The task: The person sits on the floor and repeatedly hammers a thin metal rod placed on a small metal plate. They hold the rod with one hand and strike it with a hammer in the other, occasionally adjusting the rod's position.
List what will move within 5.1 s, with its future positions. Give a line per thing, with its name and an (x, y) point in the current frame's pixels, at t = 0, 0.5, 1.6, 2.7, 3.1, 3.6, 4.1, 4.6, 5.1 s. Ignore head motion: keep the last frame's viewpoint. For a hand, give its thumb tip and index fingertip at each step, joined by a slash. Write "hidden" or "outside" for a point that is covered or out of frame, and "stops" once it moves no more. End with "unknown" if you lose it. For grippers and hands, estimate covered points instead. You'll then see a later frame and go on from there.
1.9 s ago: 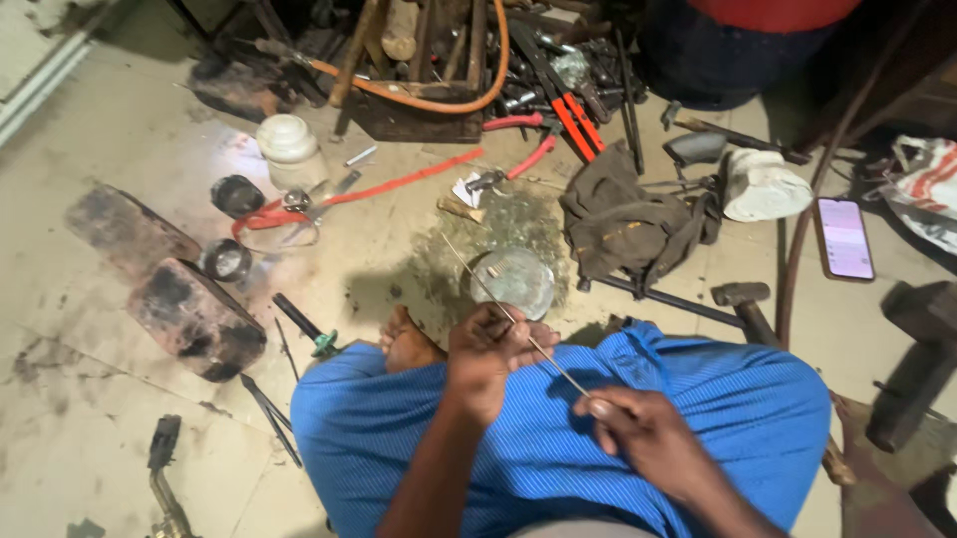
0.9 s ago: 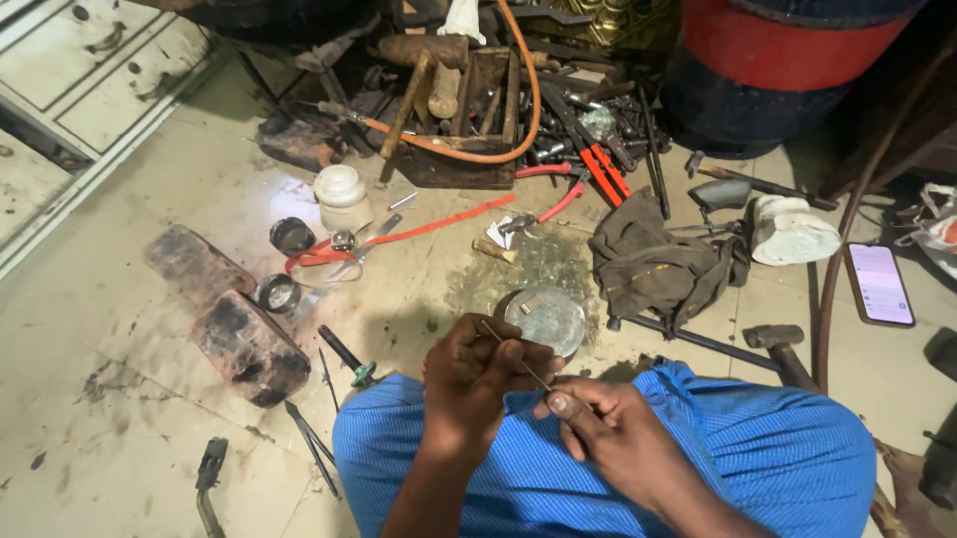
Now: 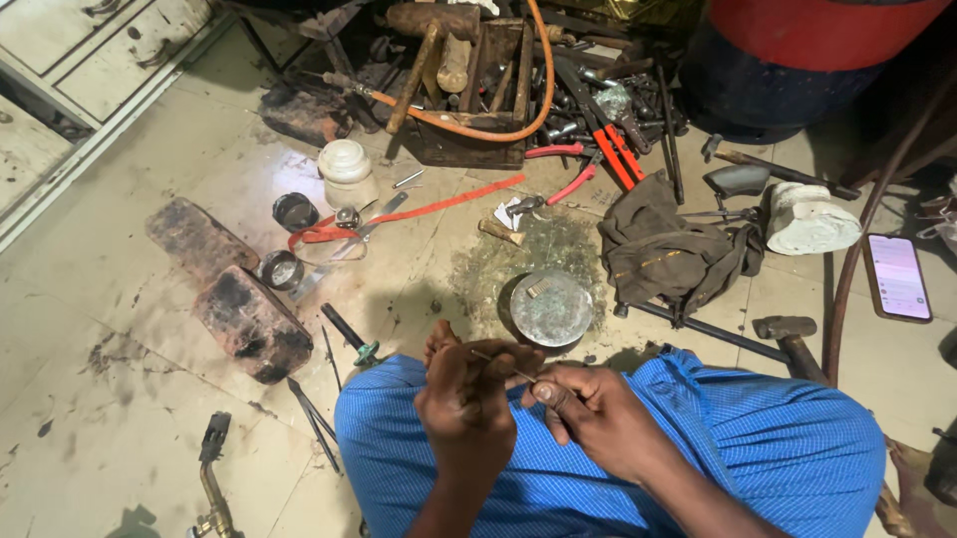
thin metal rod: (493, 363) (470, 349) (501, 362) (479, 346) (447, 319) (425, 321) (408, 287) (437, 271) (433, 263)
small hammer with dark metal handle: (698, 326) (698, 326) (698, 326) (698, 326) (698, 326) (698, 326) (698, 326) (698, 326) (677, 337)
left hand: (496, 355)/(498, 357) (402, 297)/(403, 293) (536, 384)/(536, 376) (551, 384)/(542, 376) (543, 392)/(536, 384) (528, 388)/(524, 383) (462, 309)/(448, 296) (459, 286)/(453, 284) (464, 288)/(459, 286)
right hand: (533, 385)/(523, 410) (586, 439)/(565, 433) (577, 420)/(566, 435) (594, 418)/(586, 434) (581, 429)/(572, 442) (566, 421)/(559, 434) (544, 319)/(542, 289) (621, 349)/(609, 340) (660, 335)/(662, 314)

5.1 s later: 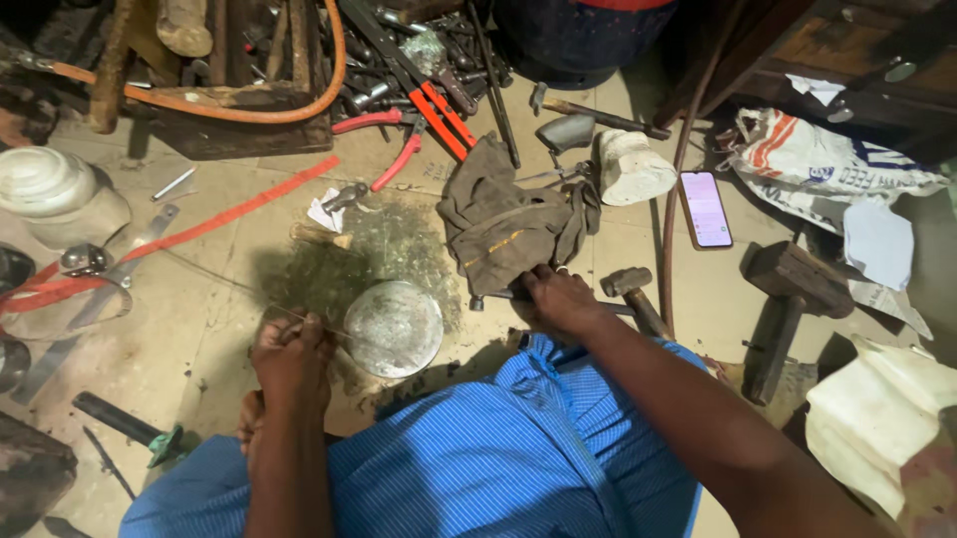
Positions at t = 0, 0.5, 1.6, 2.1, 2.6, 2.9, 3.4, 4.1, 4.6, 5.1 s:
thin metal rod: (262, 296) hidden (302, 311) (271, 312) (277, 310) (280, 308) (301, 303) (305, 302) (307, 304) (311, 309)
small hammer with dark metal handle: (550, 302) (515, 307) (430, 318) (441, 327) (449, 327) (462, 335) (442, 325) (439, 331) (456, 325) (484, 336)
left hand: (314, 315)/(306, 315) (339, 309)/(329, 295) (325, 306)/(314, 311) (296, 307)/(291, 313) (298, 309)/(293, 311) (305, 312)/(297, 310) (334, 308)/(327, 305) (336, 303)/(322, 309) (333, 309)/(323, 307) (325, 306)/(314, 309)
right hand: (534, 301)/(531, 280) (533, 315)/(523, 299) (469, 327)/(445, 300) (487, 334)/(450, 306) (496, 341)/(454, 310) (493, 351)/(458, 324) (478, 332)/(466, 304) (473, 337)/(444, 309) (485, 335)/(461, 309) (503, 336)/(495, 340)

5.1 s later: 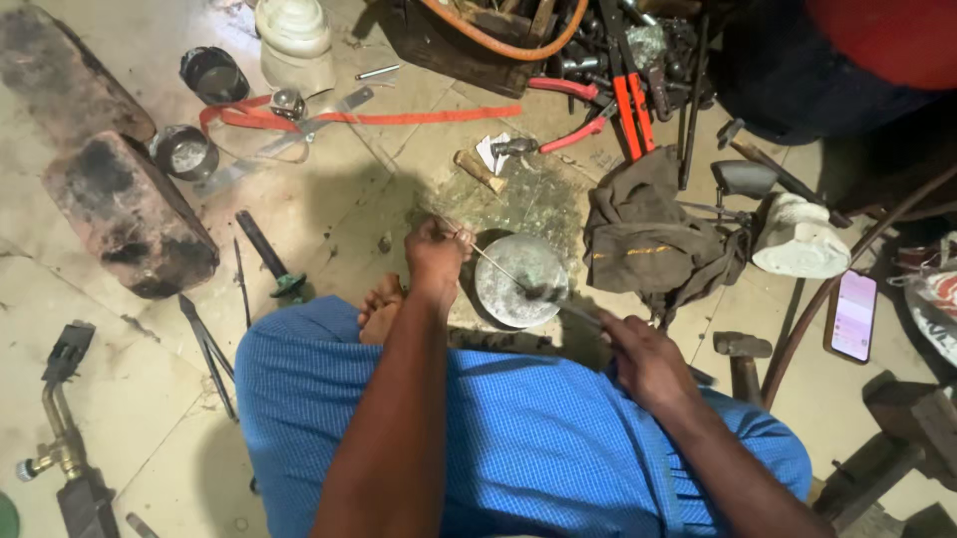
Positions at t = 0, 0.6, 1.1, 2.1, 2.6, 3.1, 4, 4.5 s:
thin metal rod: (453, 232) (461, 232) (504, 237) (511, 270) (457, 231) (450, 213) (520, 293) (509, 284)
small hammer with dark metal handle: (607, 326) (611, 328) (630, 309) (608, 308) (620, 307) (646, 292) (578, 285) (580, 293)
left hand: (464, 235)/(456, 233) (491, 248)/(480, 242) (506, 246)/(518, 244) (471, 304)/(429, 292) (433, 238)/(426, 236) (454, 215)/(452, 207) stops
right hand: (616, 336)/(604, 336) (609, 336)/(599, 309) (641, 332)/(636, 294) (609, 322)/(602, 292) (621, 321)/(615, 286) (648, 302)/(651, 281) (579, 303)/(570, 267) (580, 306)/(570, 276)

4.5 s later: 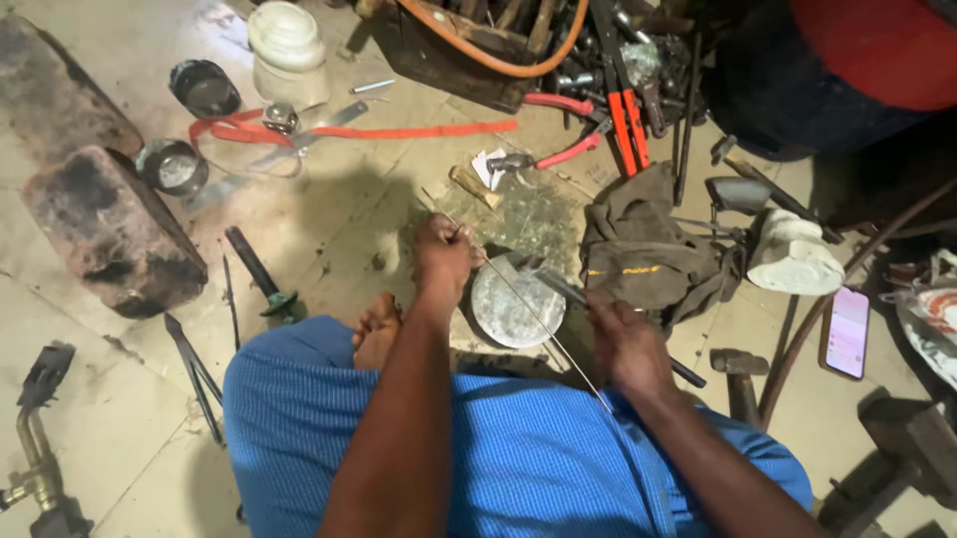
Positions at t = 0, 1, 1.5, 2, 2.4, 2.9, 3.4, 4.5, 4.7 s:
thin metal rod: (520, 297) (518, 289) (532, 297) (517, 274) (507, 257) (517, 273) (517, 270) (499, 261) (496, 261)
small hammer with dark metal handle: (598, 311) (597, 332) (628, 301) (659, 294) (647, 312) (618, 314) (617, 314) (627, 308) (617, 318)
left hand: (471, 221)/(464, 223) (452, 217)/(444, 220) (465, 222)/(455, 223) (401, 207)/(399, 206) (485, 231)/(480, 236) (488, 241)/(483, 245) (480, 241)/(474, 243) (459, 222)/(454, 225) (456, 226)/(452, 225)
right hand: (597, 324)/(589, 293) (601, 351)/(597, 315) (633, 316)/(631, 289) (659, 308)/(664, 284) (647, 327)/(646, 296) (620, 331)/(605, 296) (621, 341)/(611, 319) (632, 325)/(628, 293) (625, 341)/(613, 304)

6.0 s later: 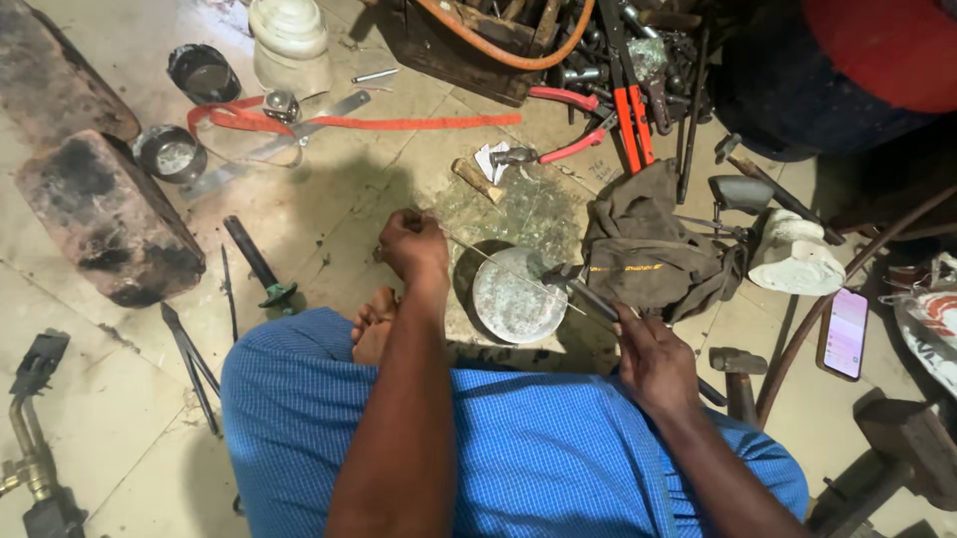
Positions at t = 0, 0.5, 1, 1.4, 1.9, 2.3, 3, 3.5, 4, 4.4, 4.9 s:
thin metal rod: (481, 254) (491, 255) (523, 267) (497, 258) (480, 246) (460, 230) (437, 217) (427, 212) (421, 223) (468, 203) (723, 290)
small hammer with dark metal handle: (622, 324) (615, 323) (600, 310) (608, 304) (615, 311) (620, 316) (628, 321) (638, 326) (649, 327) (672, 326) (717, 358)
left hand: (429, 213)/(423, 217) (457, 222)/(449, 221) (487, 237)/(474, 236) (471, 231)/(465, 227) (447, 214)/(437, 206) (435, 211)/(428, 206) (406, 196)/(395, 197) (406, 195)/(393, 193) (402, 197)/(393, 198) (451, 166)/(448, 163) (686, 280)/(705, 276)
right hand: (620, 333)/(617, 303) (609, 327)/(602, 296) (603, 328)/(593, 304) (609, 322)/(598, 290) (618, 330)/(610, 286) (622, 333)/(617, 302) (630, 344)/(620, 312) (636, 339)/(631, 313) (654, 351)/(643, 311) (654, 325)/(647, 302) (771, 280)/(751, 273)

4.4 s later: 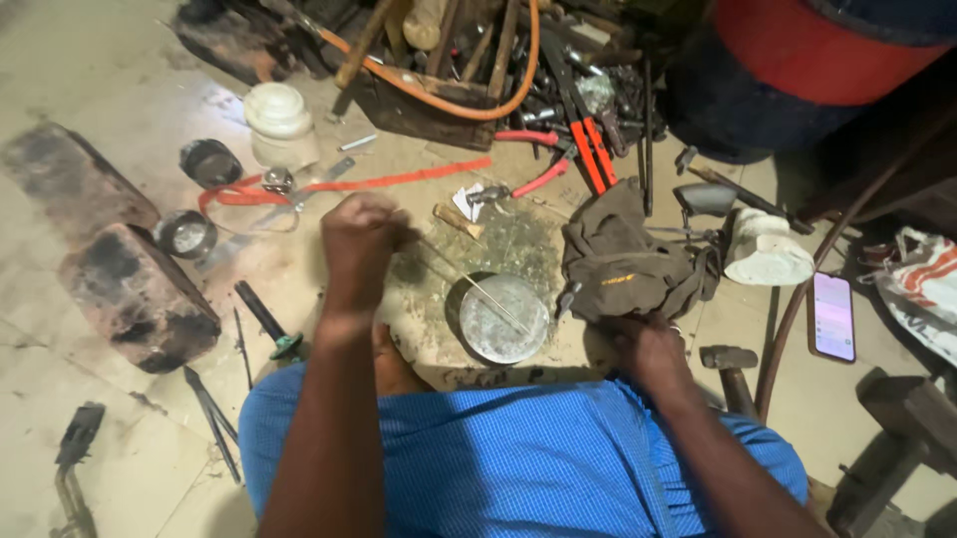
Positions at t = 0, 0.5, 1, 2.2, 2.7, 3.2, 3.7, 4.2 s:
thin metal rod: (419, 242) (645, 293) (517, 293) (476, 302) (477, 302) (486, 299) (477, 290) (472, 287)
small hammer with dark metal handle: (631, 336) (661, 358) (661, 358) (579, 306) (538, 312) (555, 304) (535, 316) (547, 323)
left hand: (399, 212)/(397, 210) (612, 287)/(627, 282) (441, 266)/(425, 241) (457, 271)/(449, 266) (456, 273)/(448, 269) (459, 266)/(450, 258) stops
right hand: (616, 337)/(607, 317) (681, 279)/(668, 275) (620, 328)/(608, 325) (577, 318)/(578, 305) (550, 337)/(530, 300) (564, 319)/(557, 289) (557, 341)/(532, 296) (561, 339)/(538, 301)

